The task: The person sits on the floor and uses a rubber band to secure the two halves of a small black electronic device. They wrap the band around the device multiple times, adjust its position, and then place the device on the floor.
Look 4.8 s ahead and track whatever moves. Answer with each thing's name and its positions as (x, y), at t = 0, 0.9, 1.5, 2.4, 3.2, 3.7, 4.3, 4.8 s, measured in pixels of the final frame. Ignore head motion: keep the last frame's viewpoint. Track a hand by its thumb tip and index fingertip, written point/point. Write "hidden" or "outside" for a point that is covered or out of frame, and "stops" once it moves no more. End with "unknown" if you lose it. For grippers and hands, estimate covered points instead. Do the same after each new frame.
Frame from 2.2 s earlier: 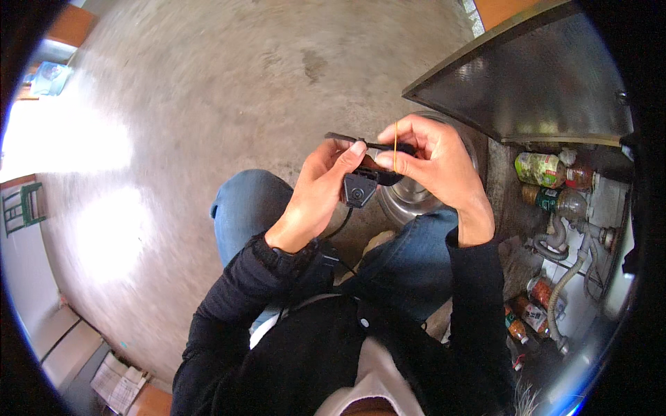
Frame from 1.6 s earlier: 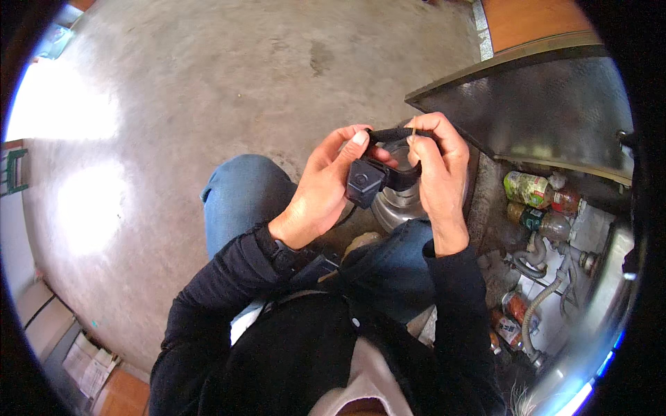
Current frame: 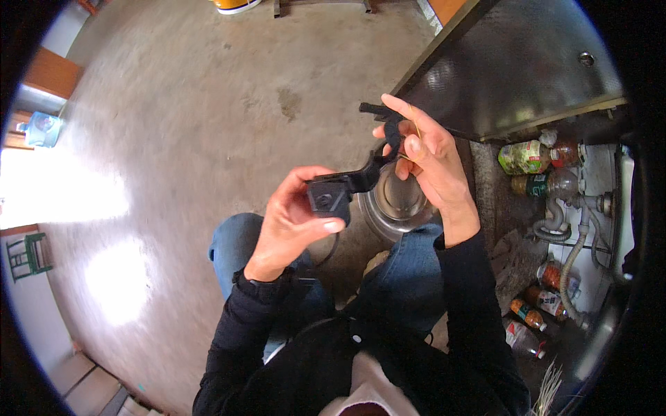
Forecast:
small black camera device with strap: (333, 194) (263, 183) (329, 199) (356, 226) (301, 181) (332, 185) (329, 175) (347, 184)
yellow rubber band: (415, 125) (372, 164) (367, 168) (380, 204) (331, 170) (354, 182) (374, 192) (366, 186)
left hand: (343, 223)/(333, 173) (195, 179)/(280, 140) (340, 234)/(334, 172) (331, 233)/(359, 196) (324, 210)/(291, 154) (346, 199)/(318, 157) (355, 196)/(306, 154) (339, 203)/(326, 162)
right hand: (402, 133)/(387, 101) (402, 122)/(310, 127) (357, 233)/(333, 147) (370, 252)/(359, 181) (381, 203)/(368, 191) (375, 215)/(342, 190) (438, 189)/(407, 162) (351, 234)/(361, 142)

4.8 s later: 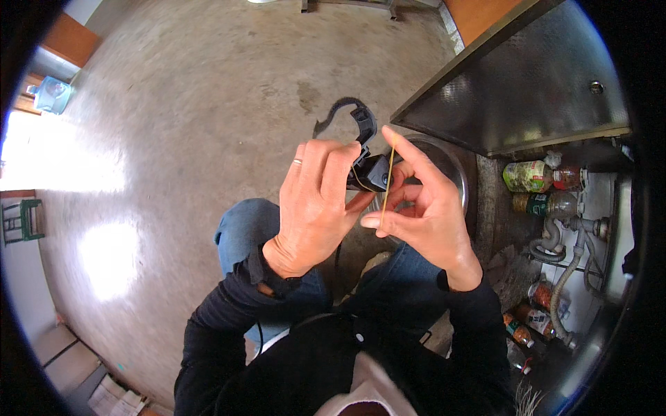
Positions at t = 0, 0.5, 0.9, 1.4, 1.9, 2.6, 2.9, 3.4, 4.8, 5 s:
small black camera device with strap: (370, 173) (354, 158) (337, 147) (334, 141) (325, 134) (371, 170) (379, 168) (387, 168) (394, 161) (396, 164)
yellow rubber band: (389, 177) (366, 198) (354, 177) (375, 164) (356, 150) (386, 172) (384, 166) (374, 170) (383, 156) (377, 153)
left hand: (359, 191)/(356, 148) (363, 180)/(342, 144) (357, 163)/(327, 140) (349, 163)/(324, 130) (349, 155)/(312, 122) (348, 190)/(372, 140) (353, 198)/(378, 146) (369, 201)/(368, 145) (361, 165)/(363, 160) (351, 164)/(356, 156)
right hand: (370, 221)/(388, 136) (363, 217)/(380, 131) (385, 205)/(384, 186) (427, 179)/(420, 187) (412, 175)/(389, 134) (361, 195)/(383, 139) (364, 181)/(383, 139) (352, 180)/(390, 136) (380, 165)/(400, 145) (372, 167)/(402, 146)

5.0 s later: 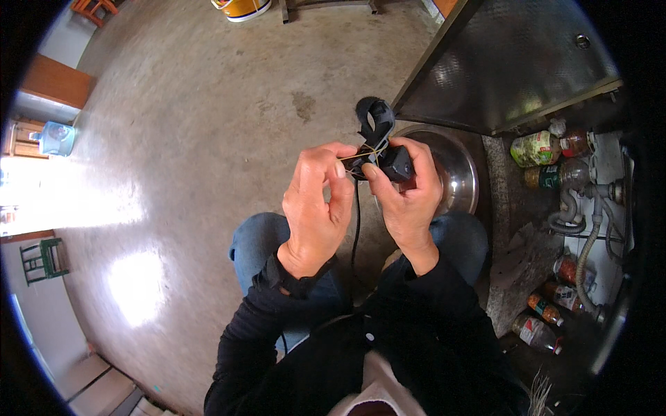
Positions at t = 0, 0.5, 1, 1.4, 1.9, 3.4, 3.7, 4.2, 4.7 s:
small black camera device with strap: (385, 162) (382, 173) (393, 166) (390, 156) (391, 158) (343, 112) (365, 117) (369, 115) (377, 98)
yellow rubber band: (362, 155) (362, 156) (386, 162) (369, 154) (397, 149) (344, 114) (365, 115) (368, 113) (376, 97)
left hand: (338, 170)/(340, 162) (331, 158)/(331, 153) (357, 176)/(357, 169) (356, 174)/(354, 173) (355, 179)/(349, 135) (315, 124)/(323, 121) (347, 125)/(339, 110) (370, 145)/(356, 138) (368, 130)/(360, 126)
right hand: (363, 168)/(390, 143) (368, 194)/(391, 149) (400, 178)/(397, 145) (402, 153)/(397, 132) (391, 176)/(398, 134) (373, 114)/(348, 95) (377, 102)/(349, 101) (392, 100)/(353, 107) (407, 89)/(367, 82)

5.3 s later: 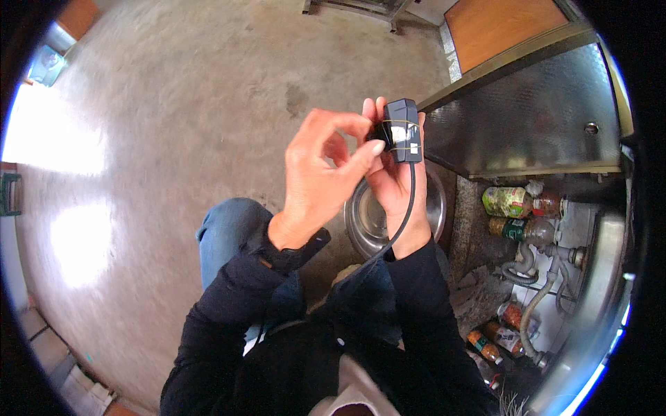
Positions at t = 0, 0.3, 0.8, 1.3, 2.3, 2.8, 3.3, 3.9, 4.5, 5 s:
small black camera device with strap: (403, 131) (389, 141) (366, 147) (360, 138) (396, 168) (428, 223) (363, 166) (374, 219) (355, 226) (353, 229)
yellow rubber band: (402, 131) (389, 142) (367, 151) (361, 137) (394, 169) (427, 228) (364, 168) (368, 219) (348, 225) (346, 228)
left hand: (367, 143)/(360, 128) (376, 155)/(365, 115) (343, 149)/(359, 128) (340, 150)/(362, 148) (364, 161)/(359, 164) (400, 232)/(394, 231) (349, 174)/(344, 165) (356, 196)/(360, 190) (349, 189)/(355, 151) (349, 190)/(352, 143)
right hand: (425, 119)/(383, 104) (423, 118)/(377, 93) (426, 124)/(374, 99) (404, 125)/(378, 127) (346, 121)/(355, 86) (398, 113)/(366, 99) (373, 139)/(340, 148) (420, 110)/(402, 94) (376, 162)/(370, 161) (369, 173)/(365, 174)

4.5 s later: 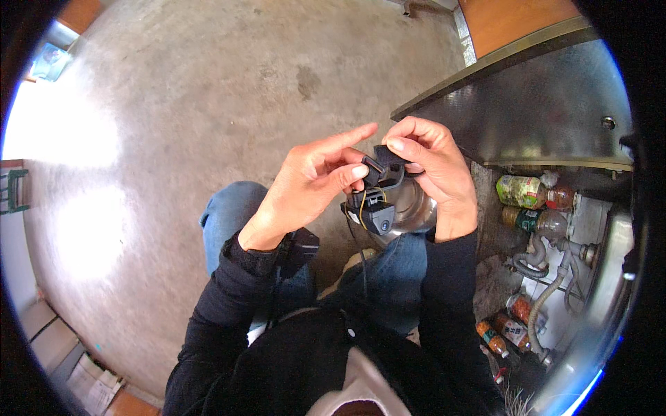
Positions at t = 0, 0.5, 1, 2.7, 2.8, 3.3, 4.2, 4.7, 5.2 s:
small black camera device with strap: (370, 209) (367, 212) (369, 213) (361, 178) (361, 177) (347, 181) (352, 180) (350, 175) (349, 183)
yellow rubber band: (363, 208) (360, 210) (361, 212) (363, 176) (364, 175) (344, 182) (339, 184) hidden hidden
left hand: (364, 170)/(371, 130) (365, 171)/(368, 121) (363, 170)/(369, 165) (339, 135)/(383, 158) (342, 134)/(393, 157) (341, 150)/(362, 136) (352, 159)/(361, 146) (342, 148)/(345, 138) (335, 155)/(341, 151)
right hand: (393, 142)/(387, 141) (385, 153)/(381, 154) (384, 161)/(383, 161) (477, 121)/(465, 98) (478, 125)/(466, 103) (390, 144)/(384, 138) (375, 157)/(372, 153) (362, 150)/(364, 147) (353, 161)/(358, 158)

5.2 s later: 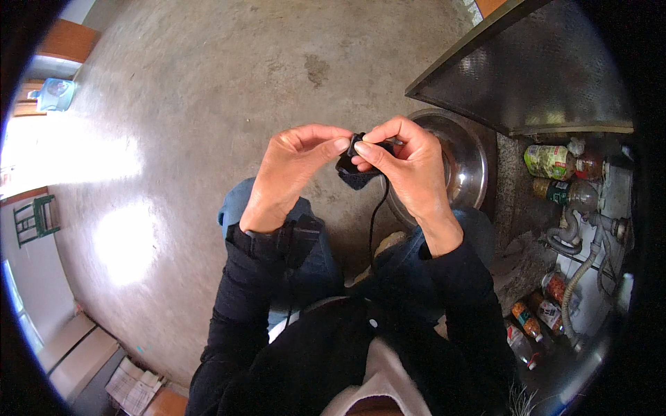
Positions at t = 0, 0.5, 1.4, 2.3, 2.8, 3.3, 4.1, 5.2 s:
small black camera device with strap: (359, 168) (368, 184) (360, 167) (346, 155) (346, 172) (364, 128) (372, 142) (445, 108)
yellow rubber band: hidden hidden (369, 169) (343, 156) (340, 175) (365, 116) (369, 134) (443, 103)
left hand: (341, 141)/(348, 136) (354, 157)/(356, 137) (329, 121)/(347, 98) (335, 108)/(339, 107) (326, 101)/(334, 107) (382, 135)/(341, 84) (387, 137)/(372, 116) (391, 105)/(393, 82)
right hand: (360, 145)/(365, 141) (368, 163)/(374, 151) (375, 161)/(366, 129) (390, 122)/(371, 102) (372, 132)/(368, 130) (402, 106)/(397, 75) (411, 88)/(397, 56) (446, 84)/(411, 52)

